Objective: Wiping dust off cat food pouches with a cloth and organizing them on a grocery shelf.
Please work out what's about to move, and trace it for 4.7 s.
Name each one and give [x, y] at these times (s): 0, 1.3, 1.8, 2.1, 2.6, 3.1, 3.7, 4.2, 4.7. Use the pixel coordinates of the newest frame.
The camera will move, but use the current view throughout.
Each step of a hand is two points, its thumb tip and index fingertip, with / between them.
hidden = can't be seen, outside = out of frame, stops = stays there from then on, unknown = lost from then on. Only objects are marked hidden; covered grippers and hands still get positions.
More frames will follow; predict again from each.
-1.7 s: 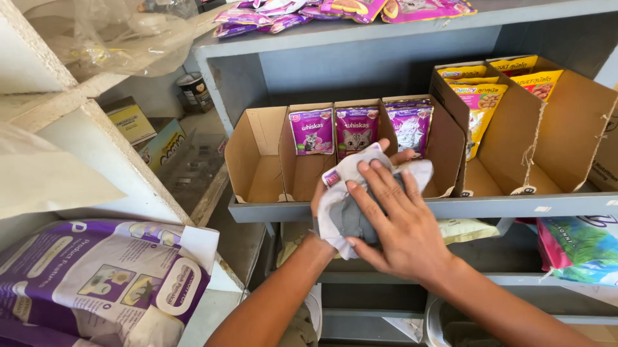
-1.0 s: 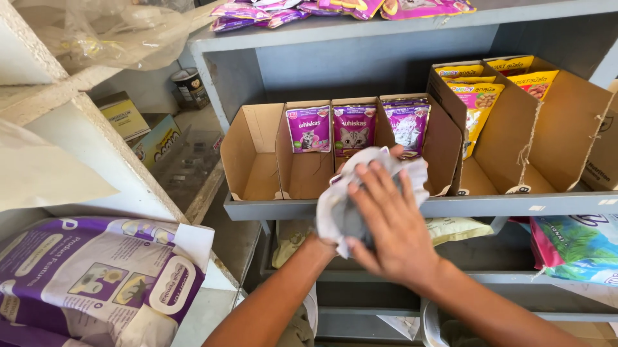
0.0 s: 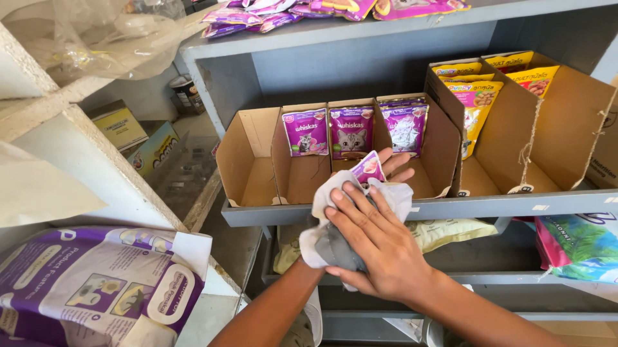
grey and white striped cloth: [343, 227] [356, 219] [351, 230] [348, 219] [353, 214] [347, 221] [348, 215] [340, 236] [375, 238]
purple Whiskas kitten food pouch: [365, 175] [366, 176] [326, 186] [326, 188] [329, 197] [341, 182] [331, 183] [322, 184] [320, 185]
left hand: [355, 174]/[390, 152] [338, 167]/[391, 158] [276, 161]/[349, 133] [273, 159]/[356, 136] [280, 165]/[366, 145] [311, 157]/[372, 146] [327, 165]/[380, 160] [268, 157]/[337, 131] [263, 153]/[321, 128]
right hand: [324, 266]/[329, 209] [335, 256]/[333, 199] [335, 262]/[339, 203] [333, 258]/[341, 198] [338, 239]/[348, 184] [329, 260]/[330, 202] [332, 256]/[332, 194] [324, 281]/[320, 230] [378, 207]/[371, 214]

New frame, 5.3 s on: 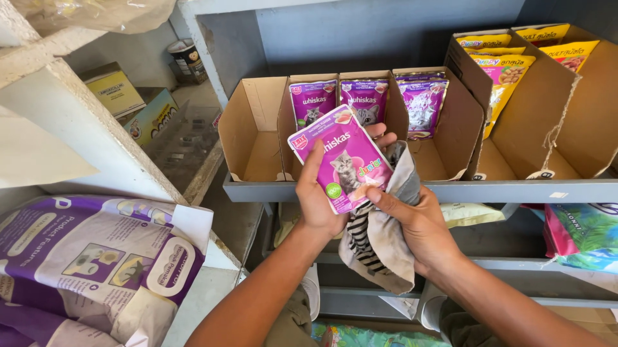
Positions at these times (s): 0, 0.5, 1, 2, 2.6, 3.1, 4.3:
grey and white striped cloth: [384, 227] [420, 190] [348, 225] [366, 207] [359, 223] [351, 238] [361, 214]
purple Whiskas kitten food pouch: [341, 160] [332, 160] [332, 162] [323, 158] [323, 159] [328, 161] [345, 159]
left hand: [320, 141]/[360, 117] [281, 130]/[331, 119] [283, 137]/[328, 110] [267, 143]/[308, 101] [261, 145]/[307, 100] [267, 141]/[317, 101] [302, 139]/[350, 105]
right hand: [376, 195]/[372, 187] [427, 166]/[419, 163] [350, 263]/[331, 211] [374, 234]/[358, 182] [375, 247]/[349, 202] [362, 261]/[341, 222] [366, 249]/[340, 206]

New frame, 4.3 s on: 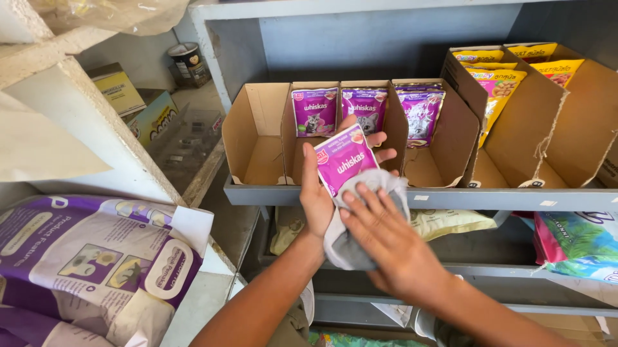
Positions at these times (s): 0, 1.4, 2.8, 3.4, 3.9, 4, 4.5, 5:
grey and white striped cloth: [362, 220] [368, 227] [375, 219] [384, 211] [407, 244] [416, 221] [371, 225] [382, 199]
purple Whiskas kitten food pouch: [348, 166] [342, 167] [367, 164] [374, 167] [368, 182] [348, 169] [373, 167] [358, 173]
left hand: [307, 145]/[354, 114] [288, 143]/[341, 102] [346, 158]/[391, 133] [347, 164]/[379, 129] [353, 163]/[375, 124] [331, 152]/[351, 117] [312, 151]/[385, 127] [364, 179]/[395, 159]
right hand: [366, 255]/[343, 212] [388, 256]/[360, 206] [356, 260]/[351, 200] [371, 218]/[382, 159] [389, 200]/[385, 202] [420, 184]/[406, 202] [348, 272]/[340, 212] [367, 242]/[370, 176]

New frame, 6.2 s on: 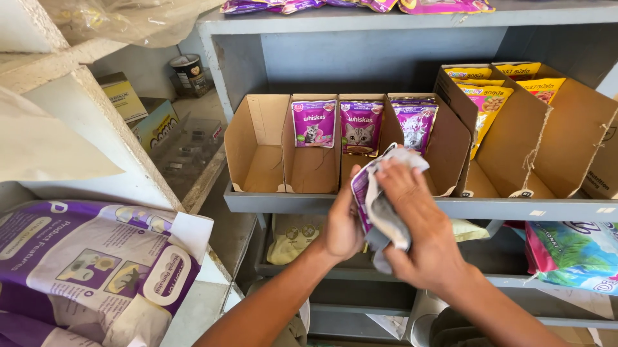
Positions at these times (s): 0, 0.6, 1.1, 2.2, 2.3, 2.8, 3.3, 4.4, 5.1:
grey and white striped cloth: [388, 207] [371, 228] [377, 223] [384, 226] [370, 236] [367, 219] [359, 224] [377, 217] [359, 249]
purple Whiskas kitten food pouch: [362, 193] [359, 171] [370, 169] [366, 174] [350, 173] [347, 166] [334, 165] [322, 168] [317, 165]
left hand: [353, 175]/[389, 168] [337, 154]/[380, 129] [354, 160]/[395, 147] [337, 152]/[396, 134] [312, 143]/[366, 122] [307, 144]/[363, 125] [291, 144]/[344, 116] [290, 153]/[321, 109] [285, 155]/[308, 112]
right hand: [389, 242]/[382, 176] [358, 269]/[342, 213] [362, 266]/[353, 197] [378, 258]/[364, 194] [362, 275]/[342, 214] [356, 262]/[339, 209] [349, 258]/[336, 206] [379, 239]/[368, 188] [359, 267]/[342, 213]

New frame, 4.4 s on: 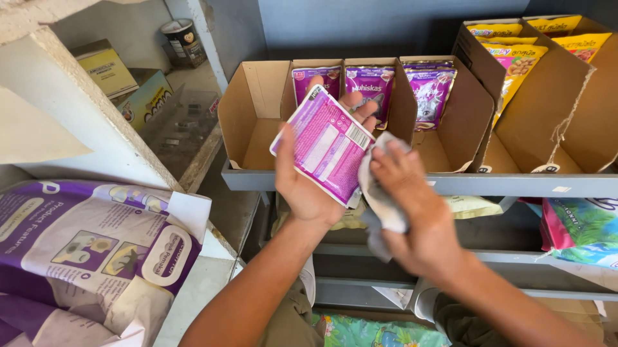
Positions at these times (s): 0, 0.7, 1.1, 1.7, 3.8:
grey and white striped cloth: [384, 198] [364, 233] [374, 175] [402, 186] [326, 178]
purple Whiskas kitten food pouch: [323, 145] [318, 141] [356, 125] [382, 124] hidden
left hand: [287, 128]/[322, 75] [282, 130]/[308, 79] [311, 129]/[377, 94] [343, 139]/[376, 93] [268, 55]/[270, 61]
right hand: [387, 222]/[375, 166] [364, 252]/[346, 195] [349, 217]/[347, 162] [379, 199]/[387, 128] [315, 196]/[318, 150]

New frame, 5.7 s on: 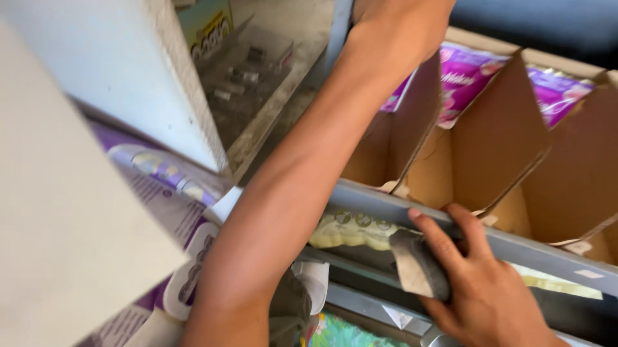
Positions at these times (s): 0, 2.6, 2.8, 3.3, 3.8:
grey and white striped cloth: [420, 265] outside outside outside outside
right hand: [431, 298]/[417, 212] outside outside outside outside

